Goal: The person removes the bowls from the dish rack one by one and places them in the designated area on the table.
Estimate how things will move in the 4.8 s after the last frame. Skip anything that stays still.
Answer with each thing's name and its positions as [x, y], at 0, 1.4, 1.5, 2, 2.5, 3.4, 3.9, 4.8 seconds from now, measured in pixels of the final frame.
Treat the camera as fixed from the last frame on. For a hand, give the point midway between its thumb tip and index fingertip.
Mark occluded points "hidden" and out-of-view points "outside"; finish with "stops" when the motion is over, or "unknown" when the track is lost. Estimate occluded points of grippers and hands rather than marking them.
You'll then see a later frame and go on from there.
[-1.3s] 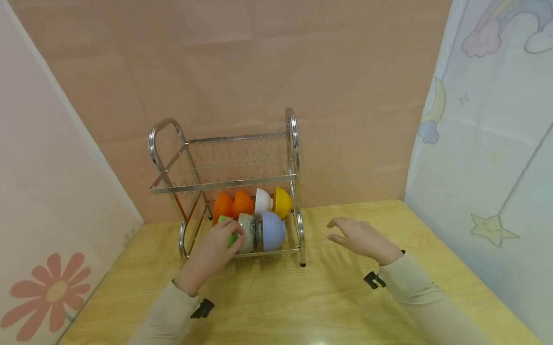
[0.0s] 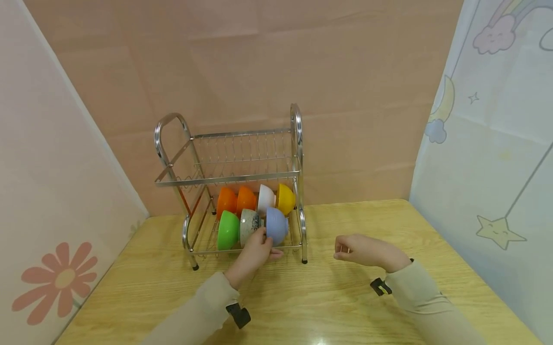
light blue bowl: [276, 226] [279, 221] [281, 222] [300, 244] stops
left hand: [275, 236] [281, 243] [283, 250] [293, 273] [293, 271] [293, 269] [295, 270] [275, 253]
right hand: [341, 260] [340, 261] [339, 260] [342, 259] [331, 230] [312, 271] stops

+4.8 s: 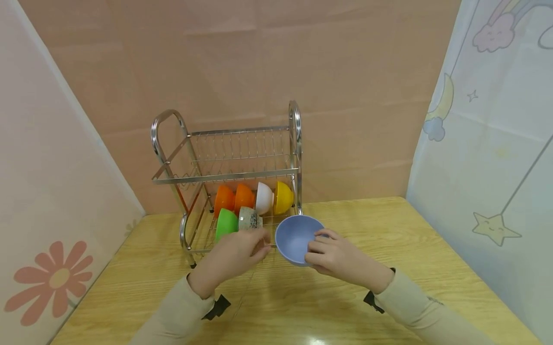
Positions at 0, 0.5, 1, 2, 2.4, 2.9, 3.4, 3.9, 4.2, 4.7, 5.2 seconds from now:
light blue bowl: [301, 240] [307, 239] [330, 206] stops
left hand: [274, 251] [273, 288] [277, 285] [279, 289] stops
right hand: [313, 267] [321, 265] [335, 229] [332, 221] [332, 219] [329, 217] [329, 221] [329, 223] [329, 213] [328, 249] [326, 271]

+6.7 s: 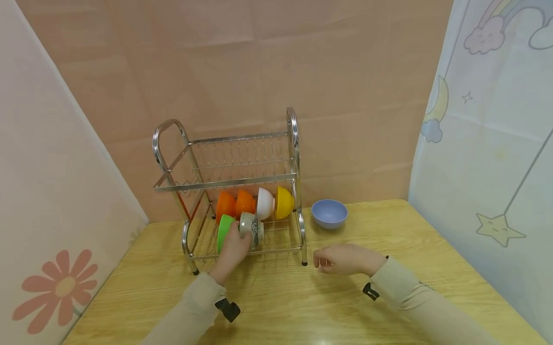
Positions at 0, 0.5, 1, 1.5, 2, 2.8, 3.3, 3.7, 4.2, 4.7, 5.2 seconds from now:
gray patterned ceramic bowl: [251, 231] [251, 232] [256, 229] [275, 226] [291, 247] [293, 265] [294, 261] [293, 258] stops
left hand: [248, 229] [249, 228] [251, 224] [274, 240] [292, 276] [291, 292] [292, 287] [293, 285] stops
right hand: [323, 273] [323, 272] [322, 271] [322, 270] [325, 270] [326, 268] [322, 236] [305, 276] [306, 290] [308, 284] [310, 279]

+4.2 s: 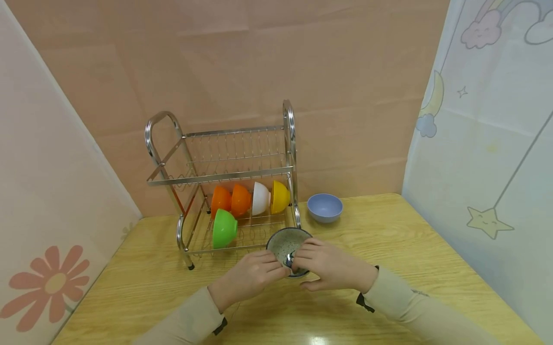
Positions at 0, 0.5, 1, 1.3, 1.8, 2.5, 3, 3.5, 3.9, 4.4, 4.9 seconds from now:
gray patterned ceramic bowl: [289, 252] [290, 252] [291, 251] [291, 250] [295, 249] [299, 246] [306, 234] [330, 203] [330, 197] [326, 198] [325, 203]
left hand: [292, 278] [293, 278] [292, 276] [291, 275] [279, 253] [270, 293] [270, 290] [273, 289] stops
right hand: [302, 284] [304, 278] [306, 273] [306, 273] [308, 271] [313, 268] [320, 254] [333, 225] [331, 212] [323, 207] [322, 210]

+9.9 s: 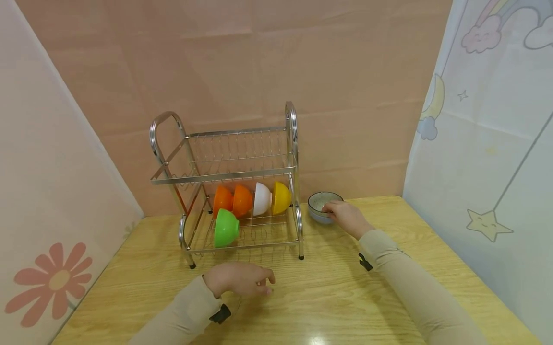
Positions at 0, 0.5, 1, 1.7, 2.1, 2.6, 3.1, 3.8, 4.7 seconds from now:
green bowl: [226, 228] [226, 228] [226, 228] [226, 228] [226, 228] [228, 228] [227, 228] [226, 228] [259, 224]
left hand: [276, 295] [277, 295] [278, 295] [278, 295] [274, 269] [222, 215] [227, 228] [226, 226] [264, 229]
right hand: [330, 216] [330, 214] [325, 227] [324, 247] stops

